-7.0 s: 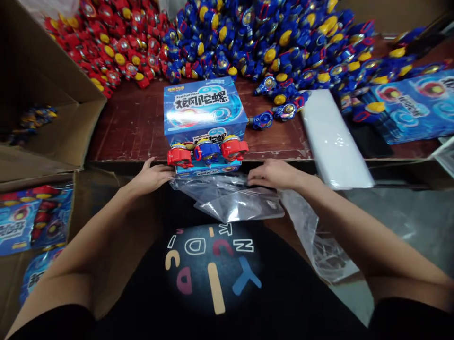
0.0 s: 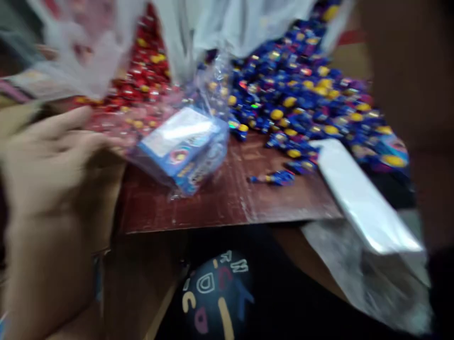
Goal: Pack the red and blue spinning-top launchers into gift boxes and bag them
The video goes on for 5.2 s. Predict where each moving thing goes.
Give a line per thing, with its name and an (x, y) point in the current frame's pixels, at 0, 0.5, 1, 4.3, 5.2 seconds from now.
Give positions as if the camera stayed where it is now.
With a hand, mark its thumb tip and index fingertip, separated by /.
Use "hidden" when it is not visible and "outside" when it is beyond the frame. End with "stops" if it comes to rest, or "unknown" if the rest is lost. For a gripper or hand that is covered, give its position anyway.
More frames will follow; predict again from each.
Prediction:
blue launcher with tube handle: (278, 177) (278, 177) (278, 177) (264, 191) (302, 162)

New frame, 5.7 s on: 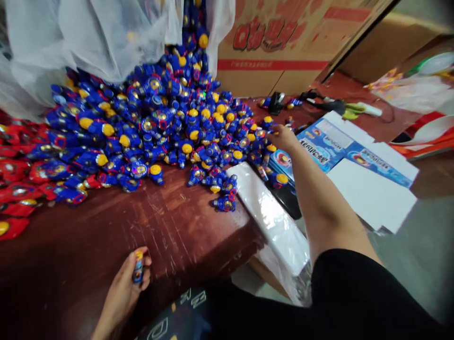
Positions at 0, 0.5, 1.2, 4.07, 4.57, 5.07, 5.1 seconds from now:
blue launcher with yellow cap: hidden (224, 206) (180, 263) (187, 224) stops
blue launcher with yellow cap: hidden hidden hidden (194, 188) (162, 218) (104, 272) (93, 284)
small printed tube with yellow tip: (138, 268) (154, 254) (152, 277) (167, 228) stops
small printed tube with yellow tip: hidden hidden hidden hidden hidden outside (2, 314)
left hand: (137, 254)/(146, 250) (158, 254)/(161, 245) (157, 281)/(162, 268) unknown

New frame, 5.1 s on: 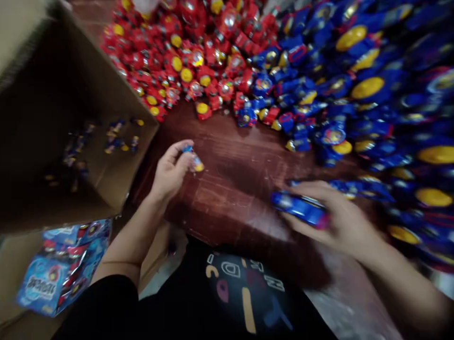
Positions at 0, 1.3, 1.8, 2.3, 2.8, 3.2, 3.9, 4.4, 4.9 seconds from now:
blue launcher with yellow cap: (302, 209) (343, 165) (343, 165) (343, 165) (343, 165) (343, 165) hidden hidden hidden
blue launcher with yellow cap: hidden hidden hidden (297, 177) (299, 200) (303, 194) (346, 215) stops
blue launcher with yellow cap: hidden hidden hidden hidden hidden hidden (402, 193) (364, 202) (250, 237)
small printed tube with yellow tip: (193, 158) (287, 173) (288, 164) (288, 164) (288, 164) (288, 164) hidden hidden hidden
small printed tube with yellow tip: hidden hidden hidden (130, 143) (243, 188) (256, 185) (306, 198) stops
small printed tube with yellow tip: hidden hidden hidden hidden hidden hidden hidden (267, 183) (240, 172)
left hand: (188, 153)/(186, 145) (287, 176)/(289, 169) (111, 136)/(106, 131) (137, 143)/(131, 143) (254, 192)/(253, 183) (265, 188)/(265, 182) (311, 168)/(308, 138) (286, 191)/(281, 174) (253, 172)/(243, 157)
right hand: (288, 218)/(290, 195) (338, 164)/(363, 131) unknown

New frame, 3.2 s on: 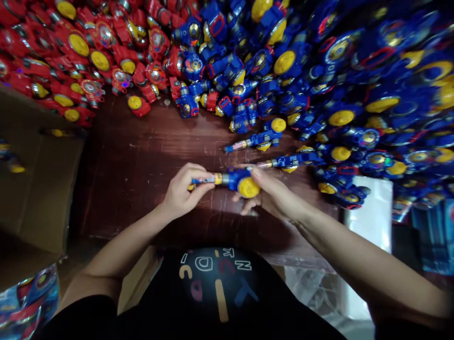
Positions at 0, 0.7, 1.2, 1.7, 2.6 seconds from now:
blue launcher with yellow cap: (242, 182) (285, 190) stops
blue launcher with yellow cap: hidden (313, 153) (286, 174) (213, 228) (232, 211)
small printed tube with yellow tip: (206, 179) (255, 179) stops
small printed tube with yellow tip: hidden hidden (215, 174) (192, 167) (197, 211)
left hand: (211, 183)/(208, 178) (253, 148)/(245, 119) (228, 182)/(224, 164) (201, 167)/(190, 151) (202, 218)/(205, 216)
right hand: (243, 171)/(233, 168) (311, 158)/(311, 130) (319, 174)/(326, 163) (214, 245)/(207, 222) (227, 223)/(227, 202)

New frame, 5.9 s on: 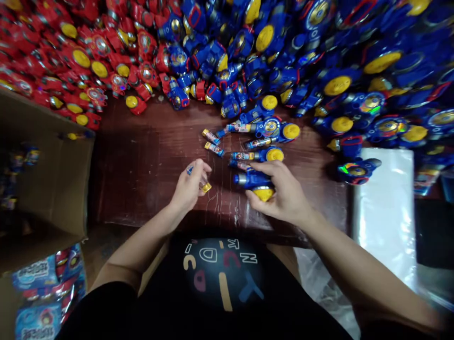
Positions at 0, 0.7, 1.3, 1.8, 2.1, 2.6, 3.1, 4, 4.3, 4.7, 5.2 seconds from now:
blue launcher with yellow cap: (257, 183) (255, 194) (276, 203) (287, 195) (283, 215) (276, 186) (291, 222) (285, 135) stops
blue launcher with yellow cap: (357, 171) (357, 171) (357, 171) (357, 171) (357, 171) (357, 171) (357, 171) (349, 174) (320, 168) (279, 191) (283, 185)
small printed tube with yellow tip: (199, 180) (228, 197) (238, 200) (242, 193) (239, 197) (242, 185) (254, 201) (255, 141) stops
small printed tube with yellow tip: (214, 148) (214, 148) (214, 148) (214, 148) (214, 148) (214, 148) (214, 148) (214, 150) (216, 151) (230, 180) (252, 186)
left hand: (201, 163)/(205, 172) (232, 208)/(237, 193) (246, 208)/(234, 203) (251, 207)/(244, 190) (252, 206)/(240, 210) (250, 196)/(247, 176) (261, 214)/(246, 203) (214, 145)/(220, 139) (220, 158)/(220, 152) (237, 190)/(244, 177) (242, 190)/(260, 185)
right hand: (249, 192)/(250, 168) (249, 201)/(244, 185) (266, 205)/(258, 182) (274, 212)/(259, 183) (265, 212)/(259, 196) (259, 190)/(254, 183) (282, 214)/(275, 205) (328, 174)/(340, 164) (298, 180)/(321, 160) (266, 202)/(268, 184) (274, 181)/(265, 172)

